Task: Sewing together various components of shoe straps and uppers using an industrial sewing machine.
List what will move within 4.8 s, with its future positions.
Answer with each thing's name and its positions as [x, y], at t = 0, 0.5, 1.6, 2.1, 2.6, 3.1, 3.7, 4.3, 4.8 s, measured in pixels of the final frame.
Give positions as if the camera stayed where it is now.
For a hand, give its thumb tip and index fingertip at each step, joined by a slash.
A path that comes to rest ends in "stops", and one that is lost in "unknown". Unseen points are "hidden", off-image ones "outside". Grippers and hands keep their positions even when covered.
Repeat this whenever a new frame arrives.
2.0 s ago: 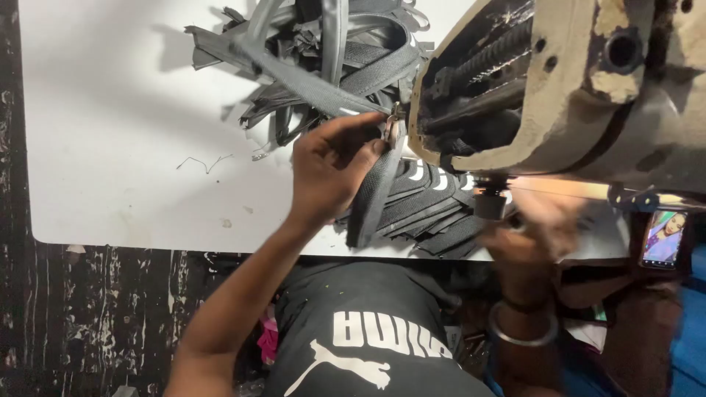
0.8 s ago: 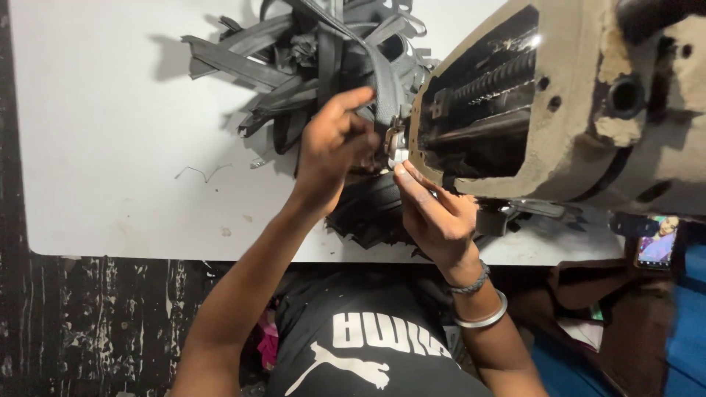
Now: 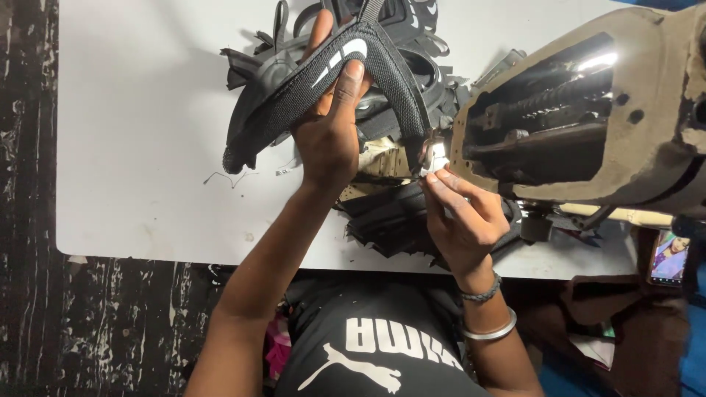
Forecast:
black V-shaped sandal strap: [353, 50] [381, 84] stops
tangled pile of black straps: [370, 88] [348, 54] hidden hidden hidden hidden hidden hidden hidden
stack of black straps: [392, 221] [392, 221] [493, 255] [521, 254] [520, 252] [509, 270] [492, 248] [467, 233] [471, 230]
small bunch of black straps: hidden hidden hidden [549, 269] [571, 271] [597, 294] [569, 278] [560, 273] [516, 249]
left hand: [349, 72]/[327, 31] [356, 97]/[390, 70] [468, 247]/[459, 210] [479, 239]/[458, 217] [475, 247]/[465, 225] [458, 281]/[463, 259] [455, 223]/[448, 221] [512, 241]/[504, 239] [522, 252]/[499, 226]
right hand: [426, 180]/[433, 177] [428, 179]/[433, 176] [478, 235]/[494, 224] [554, 253]/[611, 236] [556, 275]/[607, 252] [555, 297]/[592, 309] [562, 283]/[591, 259] [560, 284]/[584, 255] [535, 257]/[516, 261]

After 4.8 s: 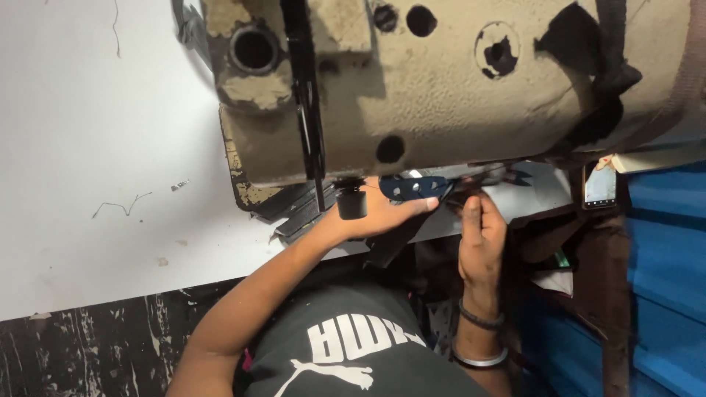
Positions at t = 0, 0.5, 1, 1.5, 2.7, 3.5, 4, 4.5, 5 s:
stack of black straps: [331, 204] [355, 207] [353, 214] [338, 214] [343, 213] [344, 210] [308, 204] [299, 205] [299, 205]
small bunch of black straps: [441, 204] [450, 204] hidden hidden [456, 214] [416, 193] hidden hidden hidden
black V-shaped sandal strap: hidden hidden hidden hidden hidden hidden [425, 183] [356, 216] [268, 225]
left hand: [434, 208]/[416, 185] [435, 229]/[406, 197] [378, 226]/[358, 204] [365, 244]/[344, 190] [358, 213]/[335, 173] [322, 218]/[318, 194] [388, 228]/[346, 178] [326, 272]/[326, 257] [250, 198]/[244, 180]
right hand: [467, 207]/[453, 215] [438, 211]/[440, 187] [422, 217]/[423, 201] [393, 210]/[405, 176] [465, 185]/[464, 163] [417, 170]/[423, 160] [450, 186]/[458, 154] [354, 213]/[364, 175] [280, 237]/[280, 192]

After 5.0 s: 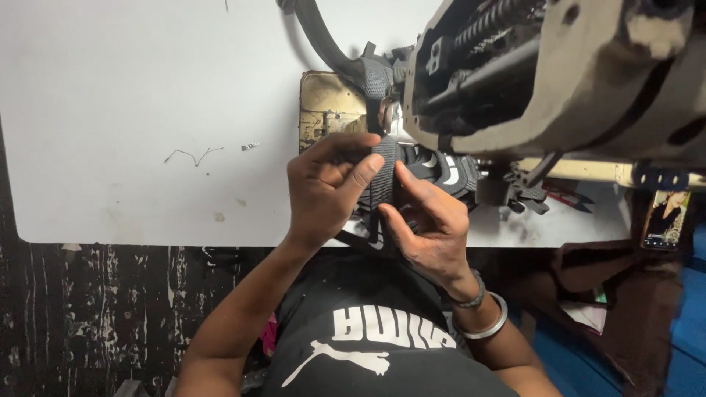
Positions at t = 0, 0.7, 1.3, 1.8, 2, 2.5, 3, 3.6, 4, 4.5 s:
black V-shaped sandal strap: [382, 193] [372, 177] [372, 165] [410, 157] [402, 156] [383, 136] [376, 97] [376, 81] [371, 72] [371, 83]
left hand: [375, 163]/[373, 143] [371, 150]/[370, 127] [352, 145]/[348, 119] [378, 144]/[375, 114] [383, 143]/[386, 112] [371, 148]/[362, 133] [369, 114]/[366, 107] [376, 131]/[375, 115] [373, 119]/[370, 101] [376, 104]/[384, 89]
right hand: [383, 208]/[400, 163] [367, 217]/[389, 164] [363, 202]/[374, 171] [379, 206]/[392, 171] [383, 205]/[392, 178] [383, 187]/[390, 159] [398, 168]/[396, 140] [458, 184]/[450, 156] [471, 178]/[520, 147] [625, 215]/outside

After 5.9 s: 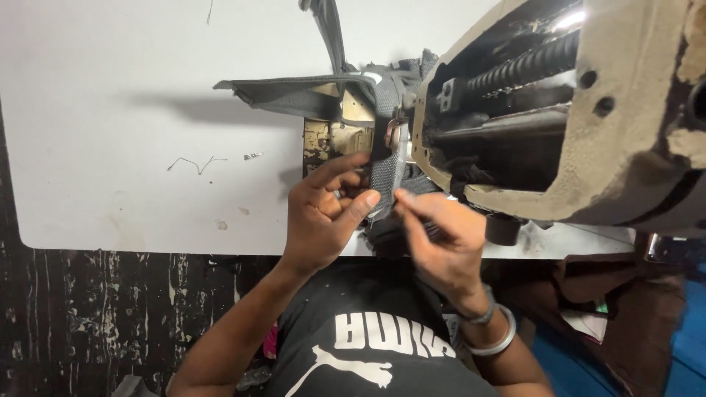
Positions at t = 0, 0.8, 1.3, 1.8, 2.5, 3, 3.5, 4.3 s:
black V-shaped sandal strap: [381, 94] [315, 87] stops
black V-shaped sandal strap: hidden [390, 230] [382, 207] [387, 181] [381, 136] [378, 130] [374, 129] [377, 122]
left hand: [374, 196]/[370, 153] [386, 199]/[373, 177] [382, 160]/[382, 135] [377, 193]/[374, 179] [376, 131]/[379, 124] [378, 155]/[375, 138] [375, 130]/[381, 113] [386, 148]/[385, 118]
right hand: [399, 207]/[402, 186] [396, 249]/[412, 205] [381, 224]/[400, 170] [382, 220]/[395, 179] [440, 203]/[440, 179] [451, 198]/[453, 184] unknown

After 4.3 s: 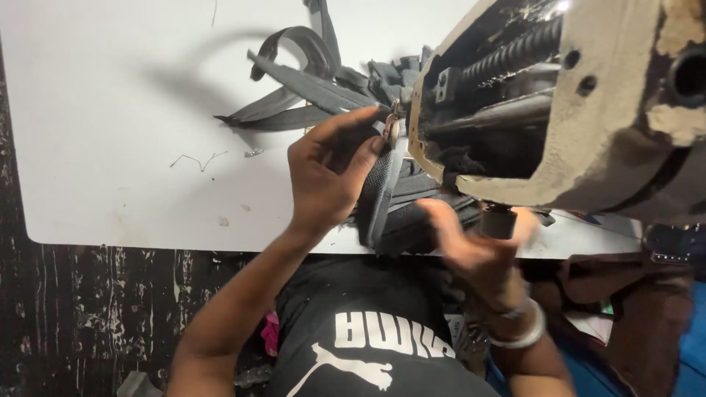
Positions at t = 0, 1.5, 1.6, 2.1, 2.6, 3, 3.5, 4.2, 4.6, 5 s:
black V-shaped sandal strap: [373, 121] [386, 70] [386, 70] [386, 70] [386, 70] [386, 70] hidden hidden hidden hidden
black V-shaped sandal strap: hidden [382, 221] [380, 218] [374, 203] [379, 179] [379, 146] [380, 130] [370, 118] [371, 119] [374, 114]
left hand: [383, 146]/[381, 117] [382, 199]/[368, 176] [377, 190]/[370, 167] [377, 167]/[376, 142] [369, 188]/[367, 175] [368, 140]/[363, 136] [373, 137]/[379, 127] [371, 134]/[372, 114] [372, 124]/[382, 109] [370, 137]/[382, 119]
right hand: [450, 215]/[473, 191] [385, 250]/[399, 204] [380, 249]/[397, 199] [370, 233]/[391, 182] [376, 217]/[388, 178] [397, 193]/[401, 164] [435, 201]/[409, 152] [475, 190]/[486, 170] [610, 216]/[681, 232] [523, 231]/[565, 228]

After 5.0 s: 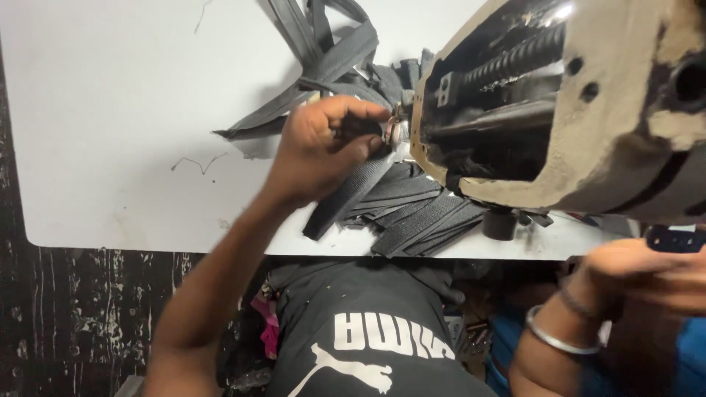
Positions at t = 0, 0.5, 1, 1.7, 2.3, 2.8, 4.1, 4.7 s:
black V-shaped sandal strap: [377, 124] [382, 116] [380, 77] [368, 62] [368, 62] [368, 62] [368, 62] hidden
black V-shaped sandal strap: hidden hidden hidden [387, 221] [376, 210] [382, 183] [374, 131] [371, 137]
left hand: [373, 144]/[386, 127] [373, 181]/[367, 146] [374, 191]/[369, 146] [383, 197]/[374, 175] [376, 181]/[376, 154] [368, 191]/[368, 182] [376, 151]/[372, 131] [367, 151]/[383, 131]
right hand: [527, 235]/[569, 234] [378, 224]/[390, 194] [417, 190]/[418, 166] [390, 251]/[405, 209] [369, 244]/[391, 192] [381, 211]/[393, 173] [480, 193]/[495, 174] [646, 235]/outside

